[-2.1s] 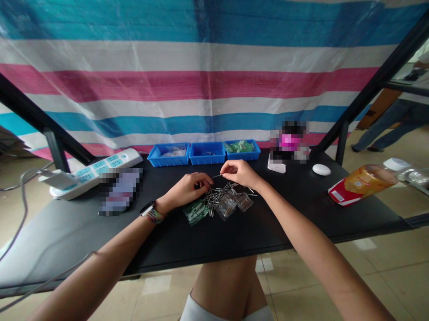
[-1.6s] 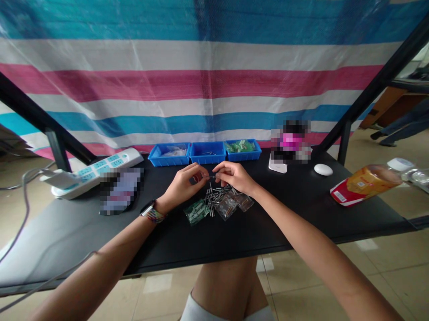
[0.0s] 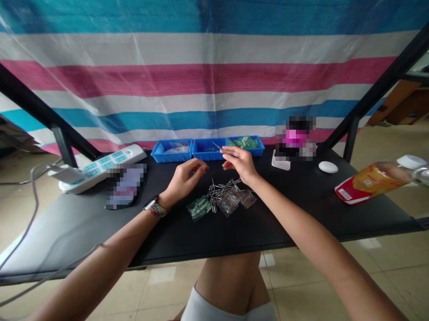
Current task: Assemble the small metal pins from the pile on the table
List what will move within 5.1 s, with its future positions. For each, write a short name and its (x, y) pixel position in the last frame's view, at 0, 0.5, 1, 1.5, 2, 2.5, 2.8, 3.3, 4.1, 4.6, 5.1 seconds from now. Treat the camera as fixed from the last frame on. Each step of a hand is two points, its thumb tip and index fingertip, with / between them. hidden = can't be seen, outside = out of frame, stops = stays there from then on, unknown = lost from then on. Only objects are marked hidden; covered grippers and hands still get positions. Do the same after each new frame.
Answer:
left hand: (207, 167)/(208, 171) (208, 169)/(208, 173) (208, 168)/(208, 173) (208, 169)/(208, 173) (210, 172)/(210, 174) (208, 166)/(204, 174) (209, 168)/(206, 172) (208, 167)/(206, 175) (206, 166)/(207, 172) (207, 167)/(207, 173) (212, 175)/(211, 174)
right hand: (223, 156)/(223, 153) (218, 183)/(211, 186) (212, 186)/(214, 185) (216, 185)/(216, 187) (215, 179)/(213, 175) (213, 173)/(216, 168) (215, 166)/(217, 170) (216, 168)/(221, 167) (231, 172)/(227, 173) (229, 180)/(227, 181) (219, 168)/(223, 167)

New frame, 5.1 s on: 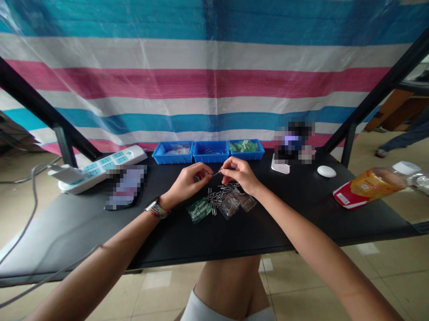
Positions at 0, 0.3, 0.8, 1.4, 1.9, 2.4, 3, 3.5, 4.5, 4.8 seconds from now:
left hand: (213, 177)/(212, 176) (211, 174)/(209, 177) (210, 171)/(208, 176) (210, 170)/(208, 176) (205, 166)/(205, 171) (206, 168)/(206, 172) (211, 173)/(209, 175) (211, 172)/(208, 176) (207, 168)/(206, 180) (209, 170)/(206, 182)
right hand: (220, 171)/(224, 170) (219, 170)/(223, 169) (219, 170)/(222, 172) (218, 170)/(222, 169) (218, 179)/(211, 180) (214, 189)/(208, 192) (218, 176)/(218, 173) (217, 172)/(216, 170) (231, 158)/(228, 155) (224, 182)/(222, 182)

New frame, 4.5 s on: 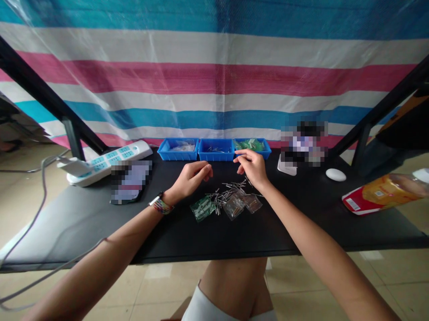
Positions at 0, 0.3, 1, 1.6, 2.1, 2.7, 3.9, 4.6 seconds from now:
small metal pin: hidden (225, 183) (220, 170) (219, 168) (218, 168) (220, 149) hidden hidden
left hand: (212, 166)/(210, 179) (214, 168)/(211, 181) (217, 172)/(215, 172) (215, 169)/(211, 178) (215, 168)/(211, 173) (213, 165)/(212, 174) (218, 176)/(218, 169) (214, 168)/(211, 172)
right hand: (237, 157)/(234, 154) (228, 182)/(226, 181) (224, 168)/(228, 168) (223, 169)/(227, 168) (223, 167)/(226, 168) (227, 158)/(228, 154) (222, 172)/(219, 171) (222, 169)/(225, 168)

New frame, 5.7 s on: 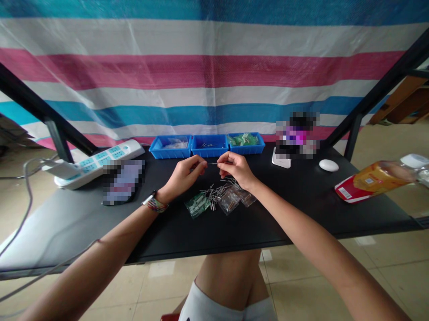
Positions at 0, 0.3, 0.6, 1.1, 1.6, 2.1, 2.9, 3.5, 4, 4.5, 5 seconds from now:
small metal pin: hidden hidden hidden hidden (218, 167) (213, 167) (212, 164) (213, 163) (216, 144) hidden hidden
right hand: (217, 165)/(219, 164) (218, 159)/(222, 158) (225, 154)/(222, 145) (222, 182)/(219, 183) (217, 161)/(216, 160) (219, 161)/(221, 162) (217, 164)/(220, 166) (218, 165)/(221, 163) (218, 148)/(222, 148) (239, 172)/(236, 172) (239, 180)/(235, 181)

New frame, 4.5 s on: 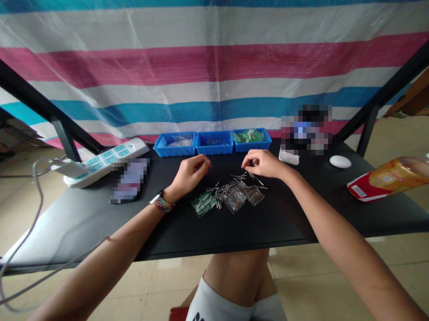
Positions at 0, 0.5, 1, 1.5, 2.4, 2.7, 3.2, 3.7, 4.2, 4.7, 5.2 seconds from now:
small metal pin: hidden hidden (227, 171) (222, 168) (221, 166) (221, 166) (222, 166) (222, 137) hidden hidden hidden
left hand: (210, 163)/(209, 169) (212, 164)/(210, 171) (219, 170)/(218, 165) (218, 171)/(215, 173) (216, 166)/(214, 175) (215, 166)/(214, 173) (217, 167)/(213, 173) (212, 161)/(212, 170) (212, 163)/(211, 173) (214, 165)/(213, 171) (217, 169)/(215, 171)
right hand: (245, 169)/(242, 169) (245, 178)/(241, 178) (230, 169)/(232, 166) (225, 166)/(228, 165) (224, 169)/(227, 166) (225, 164)/(228, 167) (225, 167)/(229, 166) (228, 143)/(227, 140) (241, 176)/(238, 178) (234, 174)/(234, 174) (224, 170)/(227, 167)

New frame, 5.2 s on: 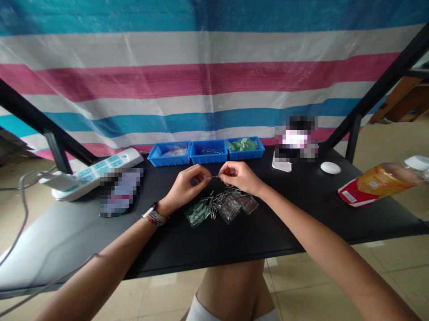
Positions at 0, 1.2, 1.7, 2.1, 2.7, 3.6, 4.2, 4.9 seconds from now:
small green plastic bag: (197, 213) (197, 213) (197, 213) (193, 210) (213, 179) (246, 145) (242, 146) (242, 146)
left hand: (211, 179)/(210, 180) (208, 174)/(206, 184) (199, 167)/(199, 181) (201, 170)/(201, 180) (203, 181)/(214, 174) (204, 173)/(203, 180) stops
right hand: (218, 179)/(221, 176) (220, 172)/(224, 171) (206, 195)/(205, 194) (196, 207)/(196, 212) (213, 165)/(215, 166) (248, 143)/(245, 139) (248, 153)/(247, 148) (251, 218)/(242, 215)

